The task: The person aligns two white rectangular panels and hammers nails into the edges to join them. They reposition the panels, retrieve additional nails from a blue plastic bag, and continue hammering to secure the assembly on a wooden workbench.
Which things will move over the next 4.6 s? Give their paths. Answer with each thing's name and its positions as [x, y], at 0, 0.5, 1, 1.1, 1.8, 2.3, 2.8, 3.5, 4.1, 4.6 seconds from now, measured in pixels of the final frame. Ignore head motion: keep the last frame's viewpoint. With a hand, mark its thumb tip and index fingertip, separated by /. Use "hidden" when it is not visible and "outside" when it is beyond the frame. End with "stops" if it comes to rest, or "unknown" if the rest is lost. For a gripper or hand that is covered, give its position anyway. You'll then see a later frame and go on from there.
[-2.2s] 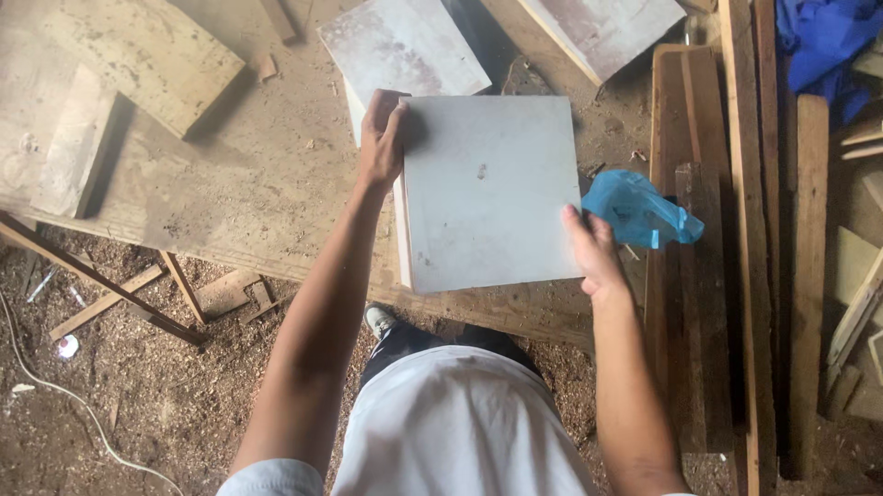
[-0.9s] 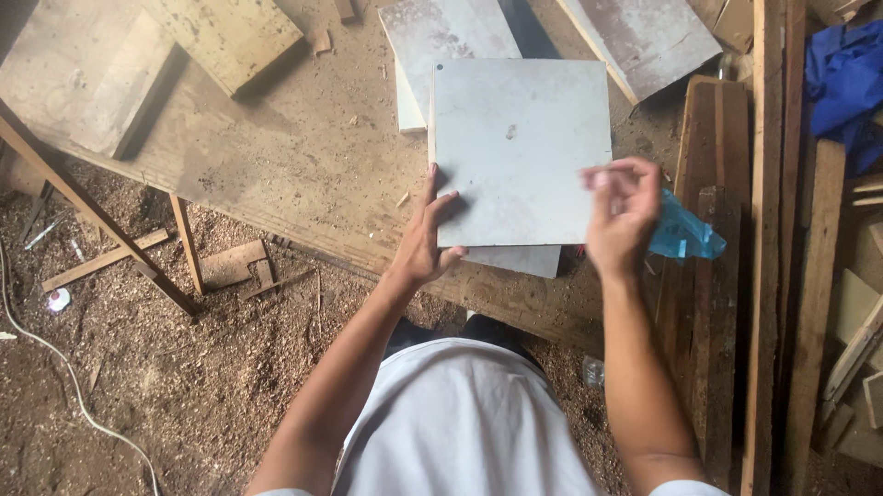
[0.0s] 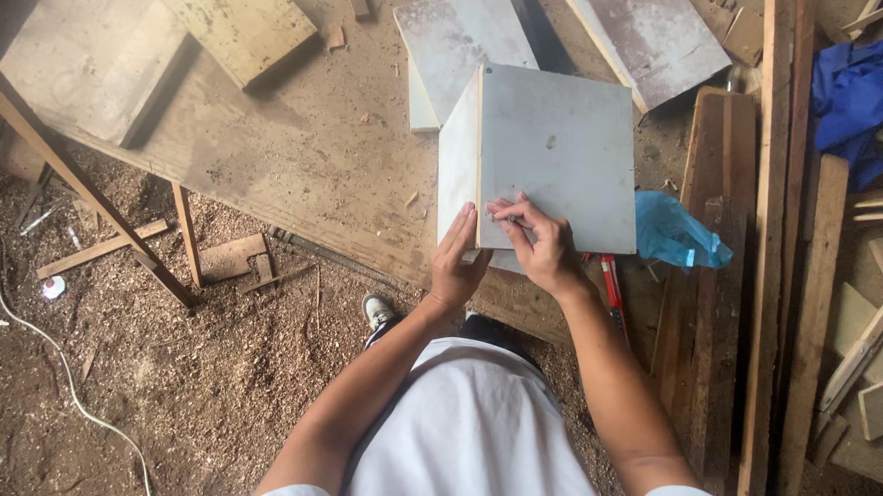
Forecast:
small metal nail: [497, 212] [493, 209] [485, 216] [489, 215] [481, 225] stops
left hand: [486, 250]/[474, 210] [486, 242]/[473, 217] [478, 240]/[465, 215] [478, 241]/[465, 215] [477, 239]/[464, 214] [476, 238]/[463, 216] [479, 241]/[458, 208] [468, 235]/[475, 219] [447, 223]/[469, 205] [461, 242]/[464, 221]
right hand: [504, 221]/[499, 218] [497, 219]/[494, 216] [486, 222]/[482, 217] [486, 222]/[483, 216] [480, 229]/[478, 225] stops

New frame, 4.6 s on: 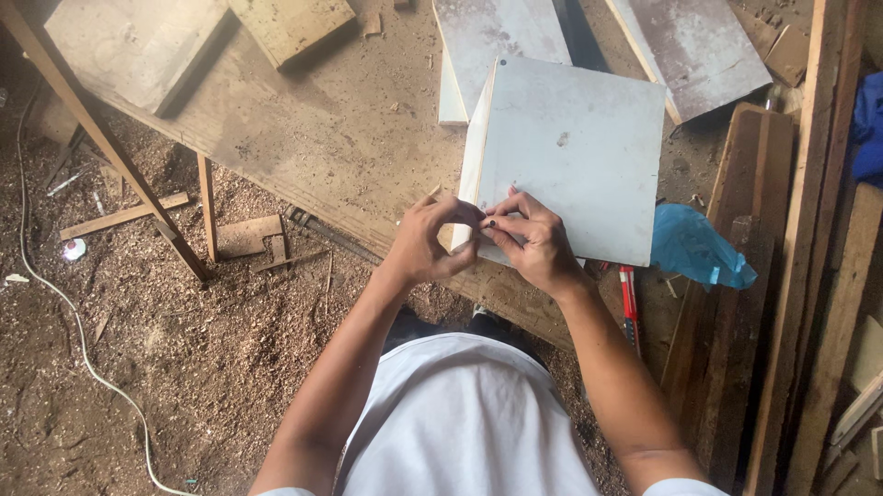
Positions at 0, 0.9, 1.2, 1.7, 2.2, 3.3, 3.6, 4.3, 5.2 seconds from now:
red claw hammer: [628, 289] [628, 289] [628, 289] [628, 289] [628, 289] [628, 289] [628, 289] [606, 293] [691, 239]
left hand: [470, 241]/[476, 221] [481, 240]/[478, 227] [481, 231]/[475, 224] stops
right hand: [487, 231]/[483, 224] [488, 227]/[486, 218] [487, 227]/[485, 218] [486, 228]/[485, 219] [485, 227]/[483, 214] [626, 263]/[650, 240] [596, 269]/[643, 256] [596, 281]/[610, 281] [688, 240]/[666, 238]

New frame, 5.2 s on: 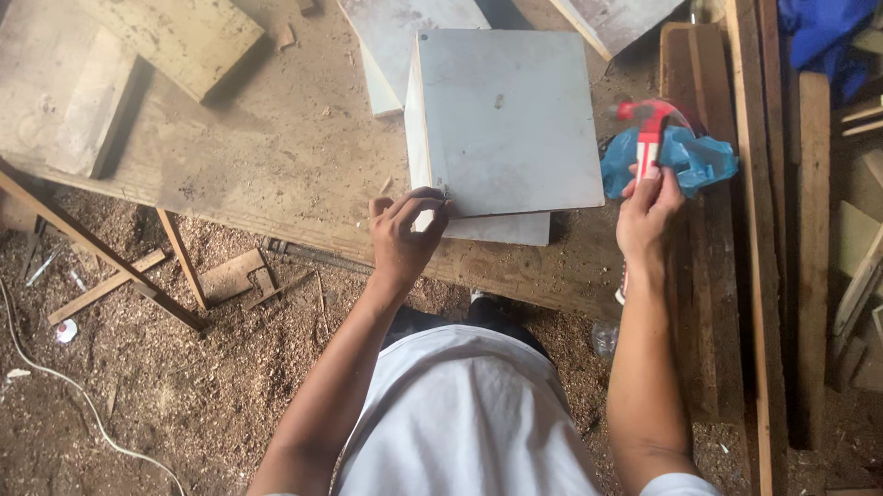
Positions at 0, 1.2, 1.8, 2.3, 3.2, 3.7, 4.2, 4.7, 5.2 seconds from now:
red claw hammer: [646, 165] [506, 172] [487, 172] [479, 168] [470, 166] [470, 190] [471, 166] [585, 94] [601, 96]
small metal nail: [448, 201] [434, 201] [431, 199] [429, 202] [432, 206] [430, 210] [430, 210] [436, 208] [440, 209]
left hand: [442, 208]/[440, 206] [435, 207]/[431, 209] [435, 207]/[429, 207] [432, 209]/[428, 208] [438, 213]/[430, 214] [434, 216]/[429, 210] [435, 220]/[432, 215] [441, 225]/[437, 220] [443, 229]/[442, 225]
right hand: [650, 168]/[630, 171] [523, 177]/[522, 184] [514, 187]/[519, 185] [515, 184]/[519, 178] [507, 186]/[508, 177] [509, 211]/[511, 201] [518, 187]/[521, 185] [566, 119]/[599, 123] [574, 123]/[602, 126]

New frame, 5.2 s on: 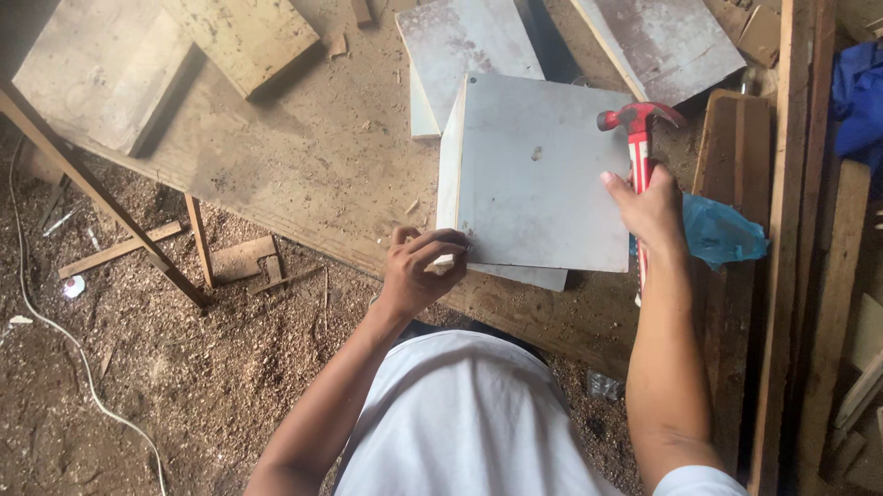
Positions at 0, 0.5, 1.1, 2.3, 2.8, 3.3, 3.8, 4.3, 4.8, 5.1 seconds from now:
white wooden panel assembly: [541, 172] [529, 167] [490, 150] [427, 115] [504, 115] [525, 131] [538, 111] [529, 108] [527, 106] [460, 107]
red claw hammer: [640, 165] [633, 144] [570, 88] [546, 200] [622, 197] [630, 219] [628, 222] [720, 197] [714, 210] [605, 227]
small metal nail: [466, 244] [630, 189] stops
left hand: [461, 259]/[461, 255] [465, 75]/[430, 38] [426, 110]/[391, 116] [332, 103]/[342, 119] [399, 133]/[408, 134] [437, 140]/[424, 139] [485, 135]/[454, 111] [481, 134]/[448, 106] [477, 131]/[444, 109] [403, 128]/[384, 115]
right hand: [604, 178]/[631, 185] [593, 166]/[625, 167] [548, 119]/[574, 110] [521, 195]/[529, 215] [600, 188]/[609, 199] [604, 214]/[615, 220] [598, 222]/[611, 225] [717, 211]/[702, 209] [707, 236]/[704, 233] [590, 235]/[597, 232]

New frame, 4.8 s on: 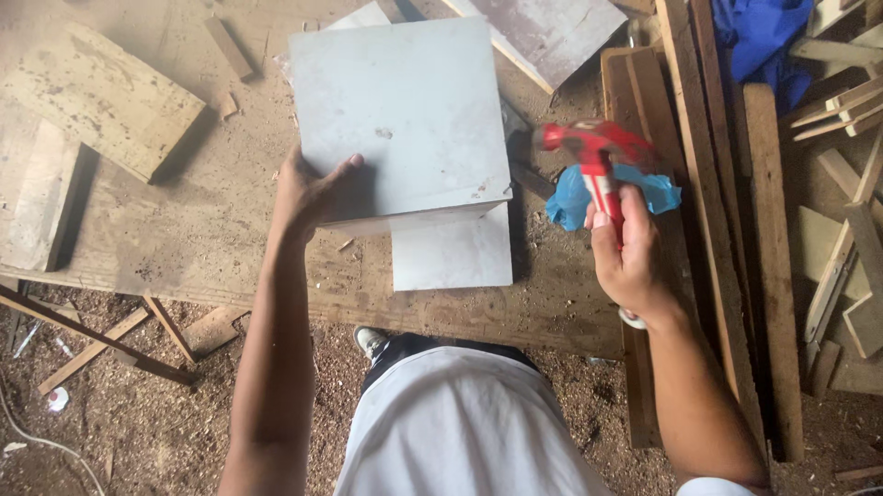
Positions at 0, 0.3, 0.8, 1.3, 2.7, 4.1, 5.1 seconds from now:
white wooden panel assembly: [402, 124] [338, 143] [265, 186] [290, 179] [379, 173] [370, 173] [368, 177]
red claw hammer: [602, 186] [529, 213] [429, 232] [451, 238] [559, 223] [539, 241] [584, 263]
loose white square panel: [453, 245] [453, 245] [455, 236] [454, 238] [496, 233] stops
left hand: [360, 163]/[326, 146] [287, 181]/[268, 170] [216, 230]/[200, 218] [237, 221]/[221, 207] [334, 207]/[301, 190] [327, 208]/[299, 194] [326, 209]/[300, 195]
right hand: [602, 215]/[599, 212] [517, 224]/[523, 220] [413, 248]/[434, 230] [425, 255]/[453, 236] [559, 236]/[562, 229] [543, 254]/[545, 239] [568, 269]/[576, 252]

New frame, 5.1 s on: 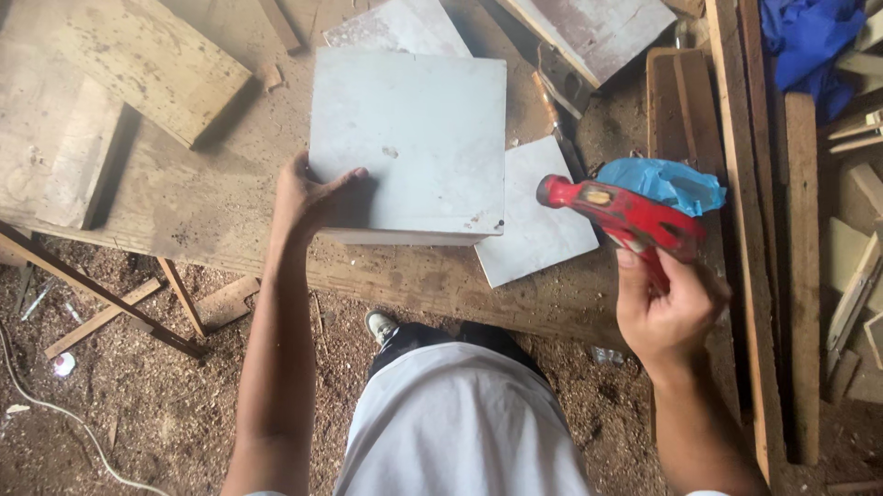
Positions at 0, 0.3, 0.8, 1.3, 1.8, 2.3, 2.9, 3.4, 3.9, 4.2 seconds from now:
red claw hammer: [637, 241] [589, 228] [589, 202] [522, 222] [522, 223] [518, 219] stops
left hand: [363, 174]/[336, 159] [363, 173]/[335, 157] [359, 173]/[334, 158] [360, 168]/[339, 154] [363, 170]/[336, 153] [361, 170]/[336, 154] [380, 156]/[321, 102] [506, 87]/[500, 48] [488, 142]/[498, 127] [474, 244]/[478, 162]
right hand: [620, 246]/[630, 229] [584, 240]/[593, 230] [567, 223]/[574, 215] [491, 237]/[500, 231] [493, 234]/[500, 234] [504, 219]/[504, 229] [499, 221]/[504, 230] [501, 219]/[498, 222] stops

